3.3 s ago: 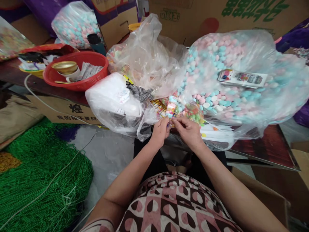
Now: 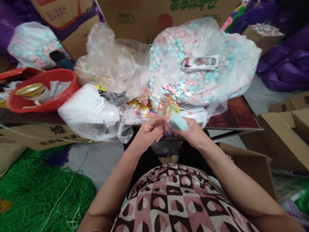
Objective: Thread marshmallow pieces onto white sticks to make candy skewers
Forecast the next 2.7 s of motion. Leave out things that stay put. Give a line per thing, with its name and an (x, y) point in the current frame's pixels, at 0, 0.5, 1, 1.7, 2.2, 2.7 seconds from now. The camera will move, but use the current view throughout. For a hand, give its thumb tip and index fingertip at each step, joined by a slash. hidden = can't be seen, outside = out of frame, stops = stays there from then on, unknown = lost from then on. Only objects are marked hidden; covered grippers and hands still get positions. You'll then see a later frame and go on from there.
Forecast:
wrapped candy skewer: (177, 121) (243, 144) hidden hidden hidden hidden
left hand: (165, 126)/(169, 123) (167, 121)/(169, 117) (157, 129)/(158, 126) (120, 152)/(119, 149) (136, 156)/(138, 153) (133, 145)/(134, 145)
right hand: (169, 125)/(172, 129) (250, 139)/(246, 143) (235, 146)/(232, 145) (167, 136)/(162, 139) unknown

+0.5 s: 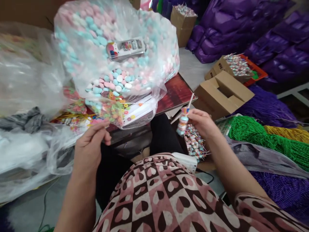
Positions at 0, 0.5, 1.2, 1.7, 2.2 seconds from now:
left hand: (107, 130)/(109, 124) (101, 143)/(104, 137) (68, 191)/(67, 188) (101, 177)/(105, 172) (94, 167)/(98, 165)
right hand: (186, 115)/(186, 118) (184, 122)/(183, 121) (121, 143)/(119, 147) unknown

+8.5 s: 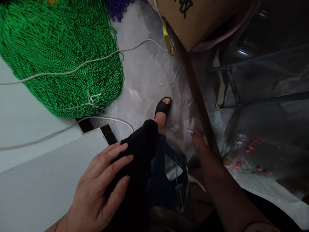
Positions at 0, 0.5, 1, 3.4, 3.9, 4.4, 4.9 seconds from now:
wrapped candy skewer: hidden hidden (201, 197) outside outside hidden hidden
left hand: (123, 176)/(133, 158) (139, 158)/(143, 140) (153, 152)/(155, 130) unknown

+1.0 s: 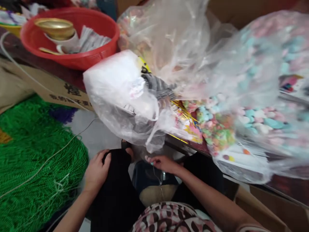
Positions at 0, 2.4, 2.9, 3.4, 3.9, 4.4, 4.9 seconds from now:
wrapped candy skewer: (151, 161) (227, 199) (234, 201) hidden hidden hidden hidden
right hand: (154, 164)/(151, 164) (222, 197)/(219, 197) (237, 202)/(231, 201) (239, 198)/(237, 198) (258, 208)/(251, 205) outside outside

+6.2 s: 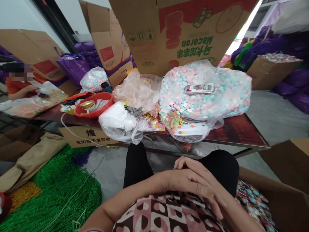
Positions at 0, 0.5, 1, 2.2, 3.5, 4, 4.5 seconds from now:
white stick: hidden hidden hidden (208, 116) (219, 124) (219, 124) (200, 119)
left hand: (216, 194)/(228, 208) (188, 157)/(191, 158) (167, 143)/(171, 143) (167, 117)/(173, 117) (177, 122)/(177, 122) (167, 124)/(169, 125) (169, 126)/(170, 128)
right hand: (186, 163)/(181, 170) (203, 144)/(198, 147) (186, 124)/(183, 123) (206, 117)/(203, 118) (207, 122)/(207, 123) (207, 122)/(207, 123) (198, 119)/(194, 118)

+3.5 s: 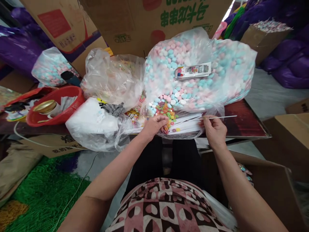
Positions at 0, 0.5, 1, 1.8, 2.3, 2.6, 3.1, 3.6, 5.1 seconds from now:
white stick: (218, 117) (219, 118) (198, 116) (190, 110) (191, 110) (190, 112) (191, 109) (188, 118) (188, 148)
white marshmallow piece: hidden hidden hidden hidden hidden hidden (181, 110) (179, 123) (170, 126)
left hand: (169, 120)/(169, 119) (157, 123)/(159, 124) (159, 126)/(161, 127) (162, 112)/(166, 109) (174, 97)/(176, 95) (170, 96)/(173, 96) (181, 112)/(181, 112) (177, 122)/(178, 119) (174, 126)/(173, 126)
right hand: (204, 117)/(203, 116) (205, 117)/(204, 117) (196, 116)/(190, 114) (190, 117)/(186, 116) (191, 116)/(186, 116) (190, 117)/(186, 116) (184, 109)/(182, 111) (179, 123)/(182, 125) (183, 138)/(177, 130)

